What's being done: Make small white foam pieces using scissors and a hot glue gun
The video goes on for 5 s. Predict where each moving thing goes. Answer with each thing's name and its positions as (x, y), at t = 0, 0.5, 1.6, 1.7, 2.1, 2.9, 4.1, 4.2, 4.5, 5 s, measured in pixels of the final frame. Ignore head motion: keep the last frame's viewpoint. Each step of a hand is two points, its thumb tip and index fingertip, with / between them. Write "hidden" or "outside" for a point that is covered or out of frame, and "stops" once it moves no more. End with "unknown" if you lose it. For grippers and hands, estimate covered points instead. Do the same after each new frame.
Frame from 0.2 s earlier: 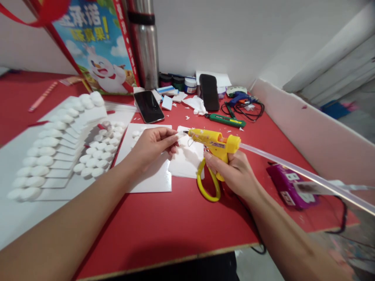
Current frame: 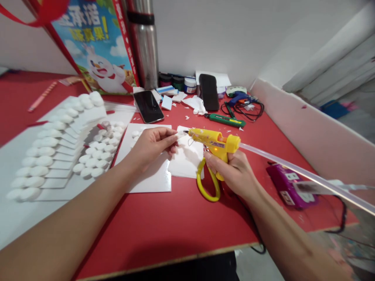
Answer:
yellow hot glue gun: (219, 146) (220, 144) (249, 143) stops
small white foam piece: (180, 136) (180, 134) (180, 133) (182, 135) (185, 141) (189, 142) stops
left hand: (182, 137)/(181, 140) (183, 137)/(180, 140) (182, 136)/(180, 137) (184, 137)/(181, 139) (187, 139)/(186, 143) (190, 142)/(189, 148) (190, 141)/(188, 148) (190, 140)/(188, 148) (191, 140)/(188, 147) (193, 143)/(186, 150)
right hand: (205, 154)/(215, 169) (206, 152)/(216, 168) (238, 155)/(249, 159) (241, 165)/(246, 157) (192, 138)/(190, 143) (194, 141)/(190, 145) (194, 144)/(184, 141) (194, 144)/(184, 141) (192, 144)/(183, 142) (193, 151)/(182, 145)

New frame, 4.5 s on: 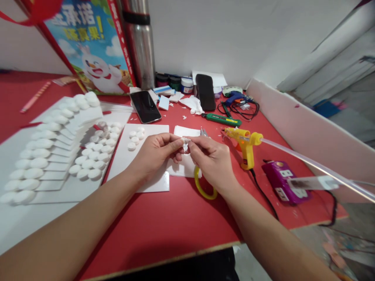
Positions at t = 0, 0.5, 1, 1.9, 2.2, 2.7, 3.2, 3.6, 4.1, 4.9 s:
small white foam piece: (185, 144) (184, 143) (184, 145) (184, 142) (186, 142) (185, 142) (182, 144) (176, 141) (179, 144) (185, 143)
left hand: (188, 140)/(186, 147) (190, 143)/(183, 149) (190, 147)/(180, 149) (189, 147)/(186, 142) (190, 148)/(188, 142) (194, 152)/(191, 142) (188, 148)/(185, 145) (182, 144)/(176, 143) (185, 148)/(179, 146) (190, 143)/(190, 146)
right hand: (190, 143)/(181, 141) (190, 150)/(180, 145) (189, 154)/(181, 139) (187, 142)/(189, 142) (185, 143)/(193, 143) (184, 142)/(191, 143) (185, 147)/(191, 144) (186, 148)/(183, 145) (184, 149)/(190, 154) (196, 139)/(198, 142)

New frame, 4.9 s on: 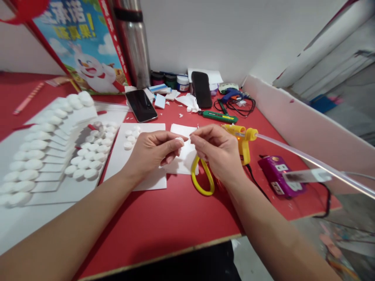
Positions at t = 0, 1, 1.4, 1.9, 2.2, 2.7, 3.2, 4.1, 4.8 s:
yellow hot glue gun: (242, 138) (242, 138) (242, 138) (242, 138) (242, 138) (242, 138) (242, 138) (241, 138) (224, 155)
small white foam piece: (180, 140) (179, 137) (176, 134) (178, 136) (182, 140) (185, 145) (182, 143) stops
left hand: (185, 140)/(186, 143) (182, 134)/(180, 145) (180, 131)/(182, 140) (182, 137)/(186, 134) (187, 140)/(189, 139) (187, 143)/(190, 142) (186, 141)/(187, 143) (184, 139)/(186, 136) (186, 141)/(183, 138)
right hand: (191, 136)/(193, 139) (191, 136)/(193, 144) (183, 145)/(186, 146) (204, 132)/(200, 128) (187, 142)/(185, 142) (189, 142)/(190, 149) (199, 140)/(195, 140) (230, 142)/(239, 153) (211, 163)/(208, 172)

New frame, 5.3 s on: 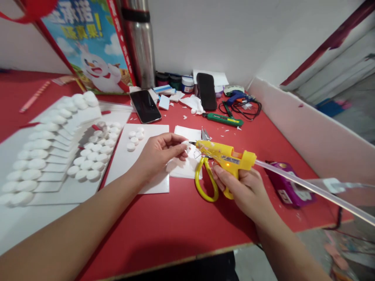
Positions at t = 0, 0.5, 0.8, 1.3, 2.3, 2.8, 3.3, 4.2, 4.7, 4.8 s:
yellow hot glue gun: (228, 160) (228, 160) (228, 160) (228, 161) (228, 161) (256, 148) (249, 145) (252, 144) stops
left hand: (190, 144)/(189, 142) (190, 144)/(188, 141) (189, 144)/(188, 142) (190, 143)/(188, 142) (189, 143)/(187, 141) (189, 141)/(186, 140) (188, 143)/(188, 140) (187, 142)/(187, 140) (188, 142)/(188, 134) (188, 143)/(190, 135)
right hand: (214, 167)/(220, 184) (215, 168)/(223, 187) (215, 168)/(223, 186) (215, 167)/(223, 187) (215, 168)/(224, 189) (238, 152)/(242, 173) (238, 150)/(252, 163) (246, 158)/(253, 163) (193, 141)/(191, 144) (191, 140)/(192, 143)

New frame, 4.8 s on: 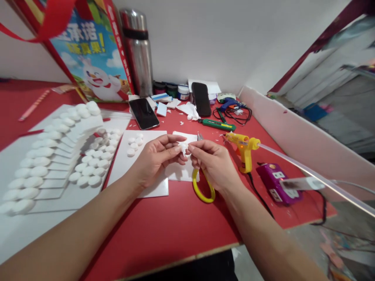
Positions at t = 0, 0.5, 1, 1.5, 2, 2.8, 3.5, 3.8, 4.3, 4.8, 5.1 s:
left hand: (185, 148)/(186, 140) (189, 151)/(189, 146) (189, 151)/(187, 149) (182, 148)/(183, 144) stops
right hand: (187, 145)/(188, 148) (191, 147)/(193, 150) (189, 147)/(191, 152) (194, 148)/(184, 145) (191, 152)/(180, 148) (196, 154)/(182, 148) (194, 152)/(183, 149) (193, 153)/(184, 150) (195, 158)/(185, 153) (190, 150)/(200, 153) (198, 143)/(204, 155)

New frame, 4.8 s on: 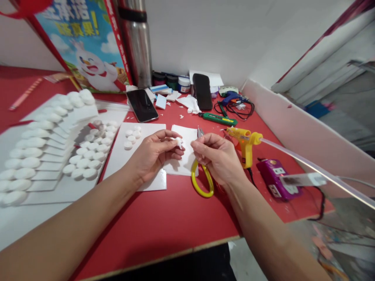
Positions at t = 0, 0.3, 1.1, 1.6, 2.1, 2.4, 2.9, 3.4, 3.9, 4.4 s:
small white foam piece: (179, 142) (180, 142) (187, 147) (186, 150) (183, 145) (184, 147) (185, 149) (182, 146) (183, 148) (180, 145)
left hand: (181, 143)/(180, 138) (182, 143)/(181, 138) (190, 150)/(188, 141) (189, 151)/(187, 143) (185, 145)/(186, 141) (186, 147)/(185, 143) (189, 147)/(186, 145) (189, 146)/(185, 143) (189, 148)/(185, 145) (185, 143)/(181, 141)
right hand: (191, 143)/(200, 147) (199, 136)/(205, 148) (192, 141)/(194, 147) (188, 145)/(192, 150) (194, 141)/(191, 141) (190, 143)/(195, 147) (188, 146)/(193, 152) (190, 144)/(195, 149) (186, 148)/(191, 156) (192, 143)/(195, 144)

